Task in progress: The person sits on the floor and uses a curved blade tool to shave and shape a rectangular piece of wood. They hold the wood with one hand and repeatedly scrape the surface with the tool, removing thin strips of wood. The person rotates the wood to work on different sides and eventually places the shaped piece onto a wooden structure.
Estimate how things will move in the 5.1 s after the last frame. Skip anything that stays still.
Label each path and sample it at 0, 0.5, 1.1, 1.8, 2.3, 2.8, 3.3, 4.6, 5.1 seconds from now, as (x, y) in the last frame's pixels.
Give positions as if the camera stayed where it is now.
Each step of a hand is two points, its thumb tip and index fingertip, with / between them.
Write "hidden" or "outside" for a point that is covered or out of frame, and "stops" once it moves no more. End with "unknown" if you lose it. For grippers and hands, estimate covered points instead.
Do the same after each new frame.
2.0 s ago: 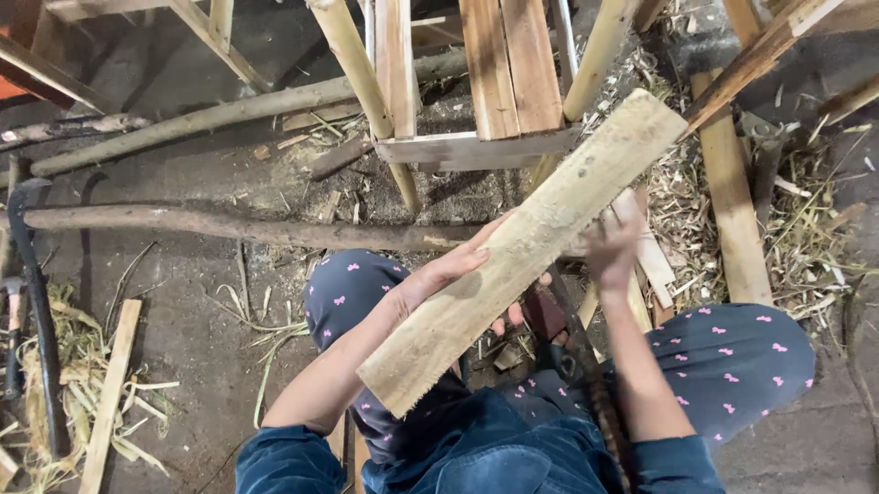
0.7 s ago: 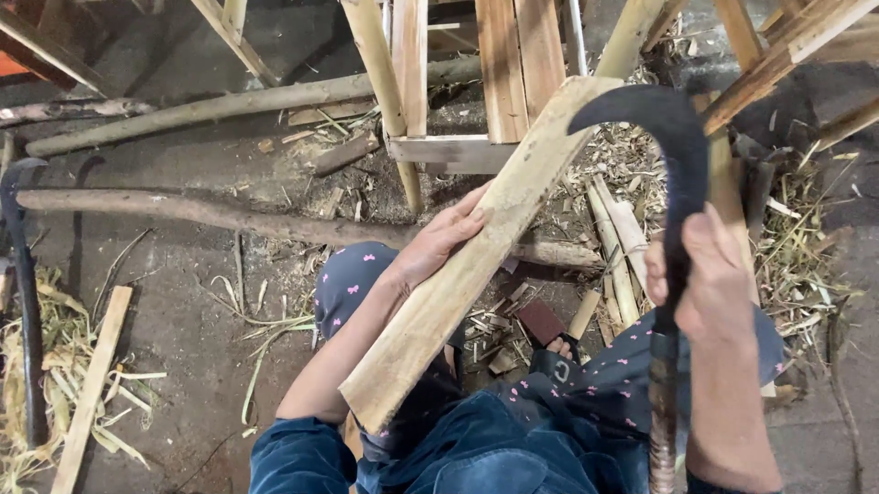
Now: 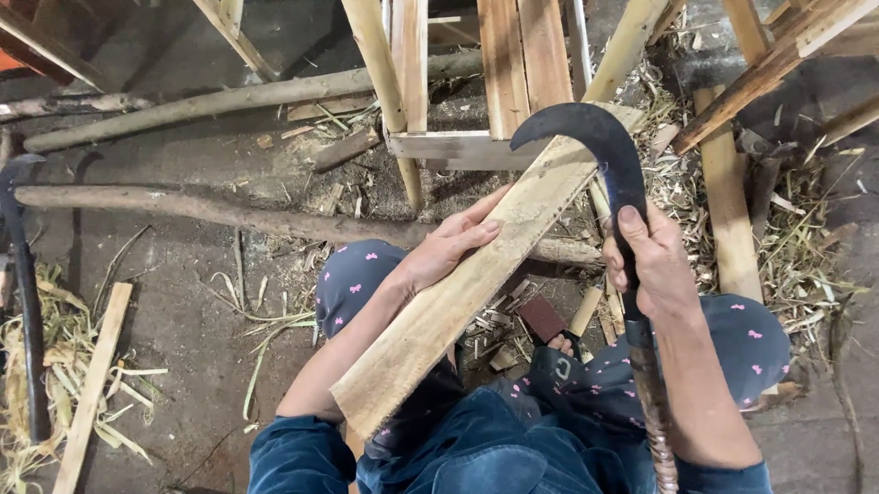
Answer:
pale rectangular wooden plank: (488, 261) (485, 263) (488, 266) (486, 261) (504, 243) (500, 241) (478, 226) (516, 257) (510, 261)
curved billhook with long handle: (633, 279) (619, 300) (609, 307) (598, 312) (598, 292) (585, 302) (658, 298) (649, 271) (628, 297)
left hand: (495, 230)/(511, 186) (496, 232)/(510, 191) (502, 234)/(513, 190) (498, 233)/(505, 191) (514, 217)/(516, 165) (499, 198)/(490, 163) (491, 198)/(517, 178) (520, 233)/(552, 218) (521, 236)/(543, 218)
right hand: (628, 205)/(614, 225) (603, 221)/(594, 245) (593, 222)/(579, 243) (576, 241)/(569, 256) (548, 245)/(561, 230) (533, 249)/(546, 275) (663, 230)/(634, 255) (656, 192)/(626, 219) (618, 222)/(598, 255)

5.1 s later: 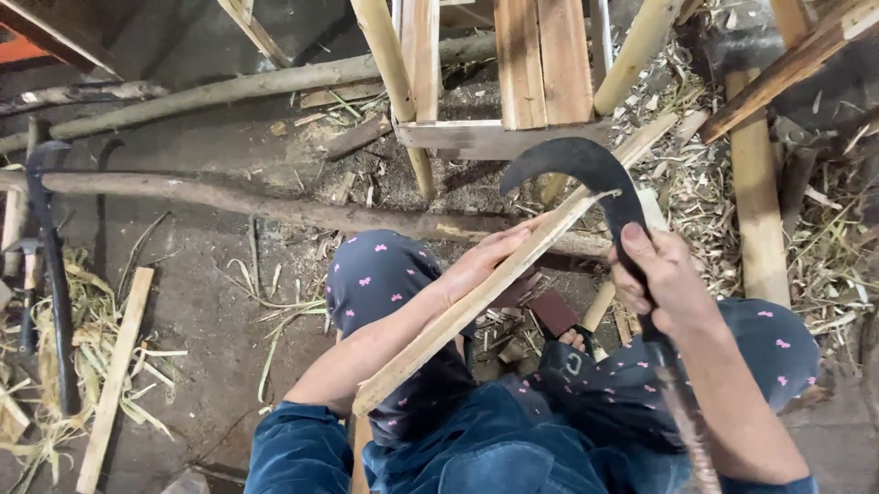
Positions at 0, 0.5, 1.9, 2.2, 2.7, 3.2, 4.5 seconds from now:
pale rectangular wooden plank: (519, 261) (517, 260) (510, 269) (511, 264) (514, 258) (519, 255) (507, 244)
curved billhook with long handle: (643, 299) (624, 316) (623, 316) (623, 316) (628, 299) (631, 292) (639, 303)
left hand: (531, 235)/(555, 216) (525, 230)/(552, 210) (520, 235)/(535, 206) (523, 224)/(529, 206) (523, 236)/(541, 206) (534, 238)/(550, 211) (510, 206)/(516, 190)
right hand: (634, 222)/(611, 255) (606, 242)/(589, 276) (600, 243)/(586, 278) (599, 246)/(586, 276) (614, 232)/(594, 264) (619, 226)/(598, 258) (626, 230)/(605, 266)

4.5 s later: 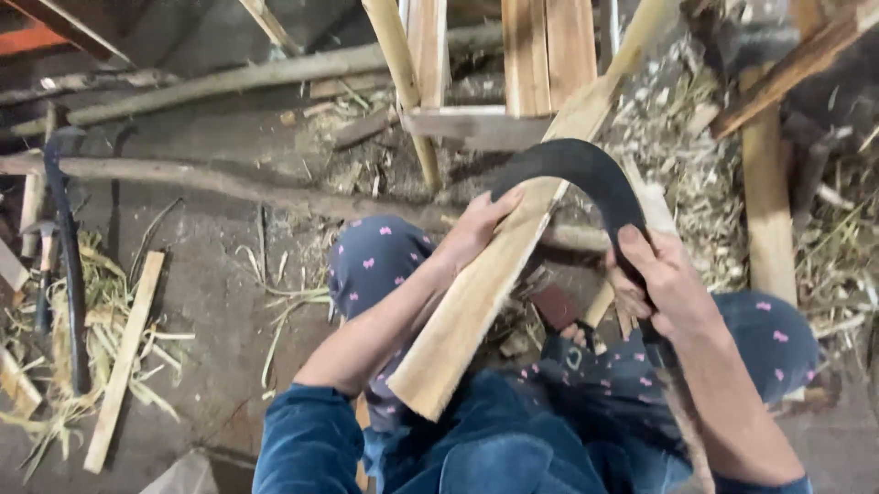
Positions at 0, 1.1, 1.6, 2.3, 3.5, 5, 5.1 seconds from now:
pale rectangular wooden plank: (511, 240) (517, 175) (540, 162) (523, 181) (565, 170) (551, 183) (552, 184)
curved billhook with long handle: (643, 299) (625, 278) (607, 279) (669, 277) (594, 344) (635, 320) (635, 325)
left hand: (515, 201)/(521, 186) (508, 156)/(491, 110) (530, 173)/(509, 122) (512, 139)/(515, 115) (572, 120)/(565, 84) (554, 132)/(543, 96) (549, 132)/(540, 101)
right hand: (631, 226)/(609, 262) (606, 218)/(583, 206) (562, 230)/(566, 234) (673, 209)/(640, 202) (577, 326)/(576, 303) (595, 279)/(597, 262) (589, 281)/(586, 268)

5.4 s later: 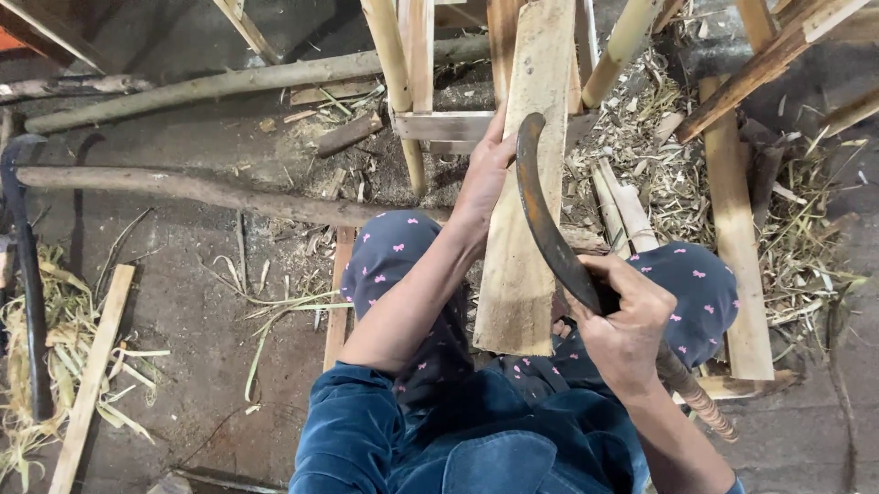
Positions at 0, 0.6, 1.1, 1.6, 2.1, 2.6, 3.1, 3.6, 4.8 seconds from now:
pale rectangular wooden plank: (529, 178) (519, 190) (517, 208) (501, 222) (496, 216) (495, 219) (502, 223) (499, 233) (501, 240)
curved billhook with long handle: (611, 307) (643, 278) (596, 295) (577, 302) (572, 297) (577, 299) (587, 289) (586, 299) (579, 303)
left hand: (531, 128)/(513, 93) (527, 150)/(530, 128) (517, 178)/(522, 136) (510, 180)/(511, 139) (502, 174)/(501, 135) (504, 179)/(503, 144) (514, 202)/(522, 167) (504, 181)/(512, 153) (508, 198)/(513, 160)
right hand: (566, 272)/(568, 266) (605, 228)/(607, 223) (555, 251)/(565, 257) (535, 271)/(533, 272) (532, 267)/(530, 263) (533, 263)/(539, 267) (545, 241)/(553, 252) (548, 254)/(550, 258) (548, 282)/(543, 281)

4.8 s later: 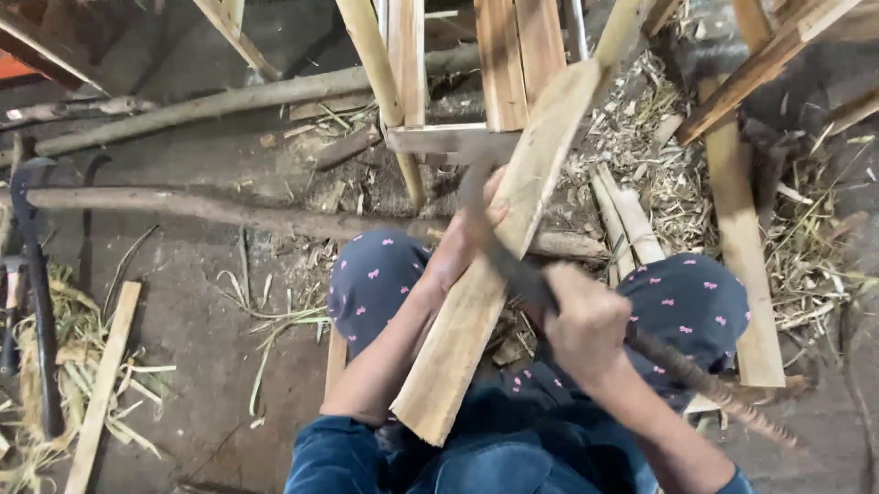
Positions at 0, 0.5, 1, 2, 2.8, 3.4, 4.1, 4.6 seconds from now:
pale rectangular wooden plank: (500, 250) (517, 262) (516, 258) (525, 247) (525, 248) (526, 247) (521, 233) (523, 212)
curved billhook with long handle: (580, 310) (627, 294) (687, 258) (676, 296) (630, 297) (645, 295) (616, 297) (608, 314)
left hand: (504, 208)/(509, 169) (522, 222)/(527, 182) (526, 221)/(533, 186) (533, 213)/(549, 181) (521, 205)/(524, 189) (537, 210)/(539, 177) (509, 214)/(525, 202) (523, 176)/(532, 143)
right hand: (548, 290)/(542, 289) (603, 239)/(590, 240) (651, 217)/(647, 209) (653, 220)/(636, 234) (604, 223)/(592, 254) (622, 208)/(607, 236) (575, 256)/(575, 267) (572, 254)/(571, 281)

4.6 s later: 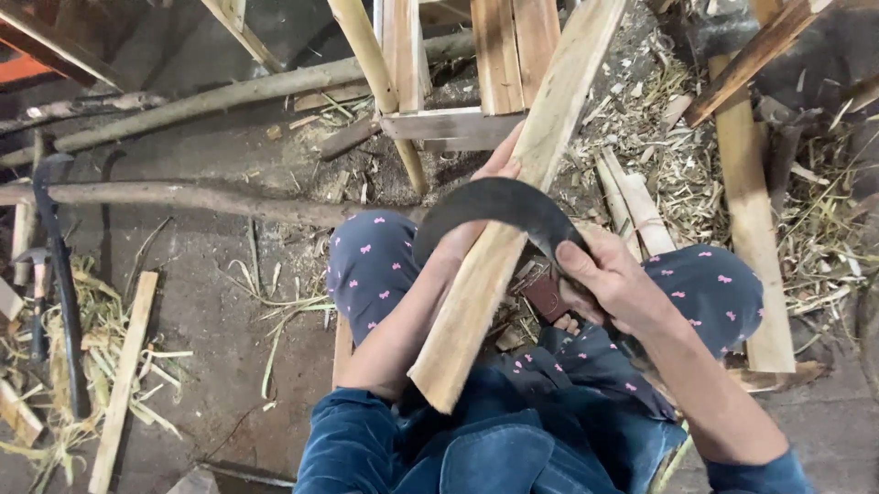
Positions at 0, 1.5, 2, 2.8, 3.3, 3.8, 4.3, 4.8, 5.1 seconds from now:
pale rectangular wooden plank: (519, 199) (517, 180) (518, 172) (445, 133) (447, 52) stops
curved billhook with long handle: (600, 302) (598, 303) (595, 293) (691, 256) (679, 238) (677, 220) (671, 219) stops
left hand: (519, 163)/(529, 129) (519, 143)/(524, 96) (505, 193)/(517, 183) (436, 106)/(412, 64) (437, 20)/outside (440, 15)/(424, 6) (434, 31)/(423, 7) stops
right hand: (564, 241)/(564, 268) (567, 247)/(563, 278) (568, 237)/(561, 259) (699, 186)/(686, 206) (678, 176)/(669, 190) (680, 172)/(669, 182) (672, 170)/(660, 179) stops

